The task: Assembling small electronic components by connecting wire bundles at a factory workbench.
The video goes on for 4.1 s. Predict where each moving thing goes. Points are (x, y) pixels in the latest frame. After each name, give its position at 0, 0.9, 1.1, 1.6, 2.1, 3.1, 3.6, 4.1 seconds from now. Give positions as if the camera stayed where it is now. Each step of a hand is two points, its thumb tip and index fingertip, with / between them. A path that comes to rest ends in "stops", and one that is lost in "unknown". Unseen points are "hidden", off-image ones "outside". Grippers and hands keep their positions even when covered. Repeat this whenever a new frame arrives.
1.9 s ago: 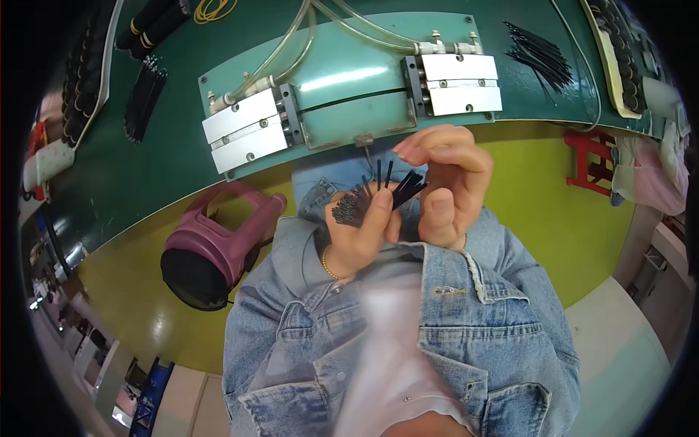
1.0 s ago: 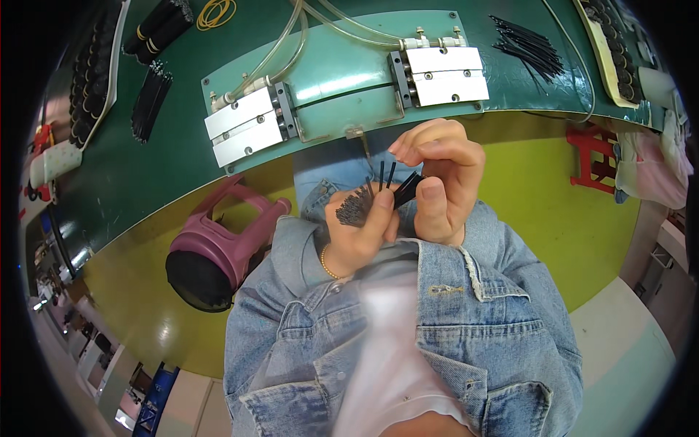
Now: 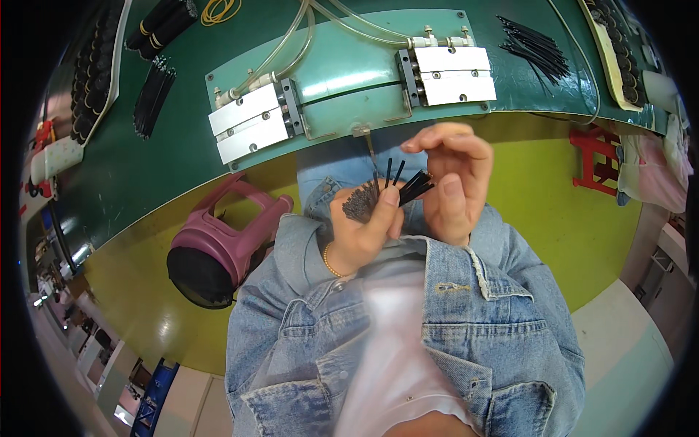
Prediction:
bundle of black wires with silver tips: (363, 203) (348, 180) stops
bunch of short black wires: (414, 188) (405, 156) (401, 152) (401, 150) (406, 155) (402, 153) (401, 151) (397, 160)
left hand: (392, 188)/(406, 197) (378, 173)/(390, 155) (376, 171)/(385, 151) (370, 166)/(387, 152) (371, 178)/(392, 162) (372, 173)/(388, 159) (372, 172)/(388, 155) (376, 184)/(396, 175)
right hand: (436, 178)/(444, 135) (375, 153)/(360, 166) (371, 149)/(359, 162) (375, 146)/(360, 160) (375, 156)/(378, 164) (373, 150)/(376, 160) (375, 148)/(374, 159) (377, 158)/(369, 161)

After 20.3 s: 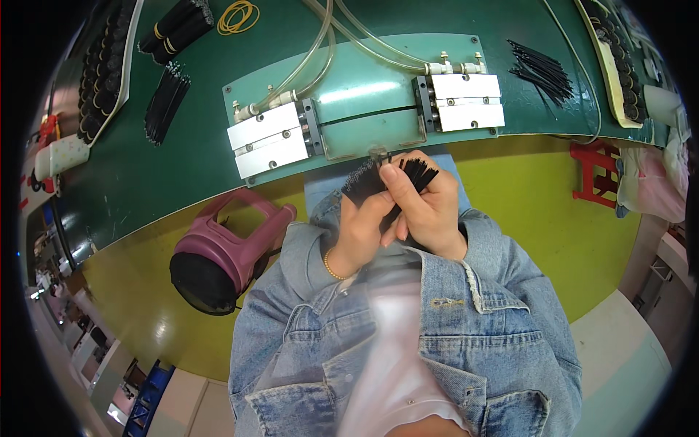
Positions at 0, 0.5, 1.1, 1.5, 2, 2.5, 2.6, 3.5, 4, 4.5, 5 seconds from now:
bundle of black wires with silver tips: (363, 185) (364, 184) (361, 187) (363, 189) (365, 188) (365, 188) (365, 186) (380, 201) (387, 205) (388, 209) (387, 195)
bunch of short black wires: (417, 176) (418, 179) (414, 175) (414, 173) (419, 177) (418, 176) (418, 175) (418, 203) (419, 205) (426, 193) (424, 183)
left hand: (387, 190)/(407, 196) (387, 192)/(405, 196) (384, 190)/(403, 185) (387, 192)/(403, 184) (387, 194)/(404, 191) (388, 193)/(404, 193) (388, 191)/(404, 193) (409, 205)/(423, 218) (418, 214)/(433, 227) (421, 222)/(447, 223) (421, 208)/(445, 206)
right hand: (390, 170)/(386, 180) (390, 171)/(384, 181) (389, 169)/(378, 180) (389, 166)/(381, 182) (393, 172)/(383, 181) (391, 170)/(383, 176) (391, 169)/(384, 175) (457, 200)/(451, 152) (467, 223)/(466, 172) (422, 216)/(407, 193) (421, 199)/(411, 189)

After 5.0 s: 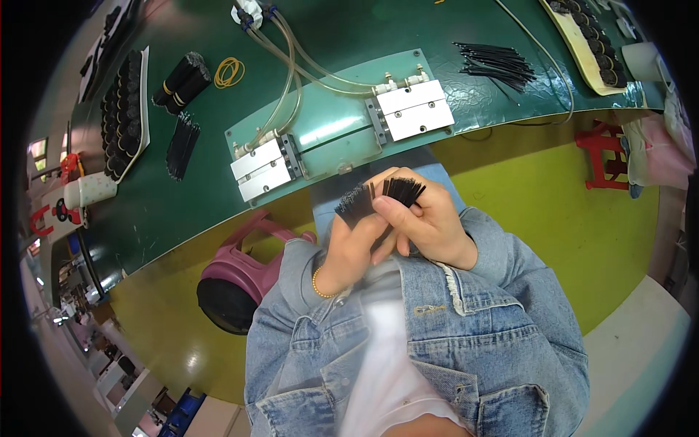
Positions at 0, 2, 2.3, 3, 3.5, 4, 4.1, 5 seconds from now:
bundle of black wires with silver tips: (355, 205) (342, 208) (346, 205) (355, 198) (361, 192) (340, 199) (340, 200) (342, 217)
bunch of short black wires: (402, 193) (471, 37) stops
left hand: (382, 212)/(410, 209) (368, 221)/(389, 229) (413, 234)/(427, 244) (399, 230)/(403, 237) (388, 213)/(385, 234) (362, 207)/(372, 220) (365, 205)/(374, 211) (366, 209)/(371, 188)
right hand: (381, 204)/(373, 198) (488, 43)/(486, 23) (388, 245)/(364, 224) (382, 211)/(403, 208) (398, 193)/(391, 199) (382, 194)/(376, 203) (383, 191)/(374, 203) (364, 182)/(351, 193)

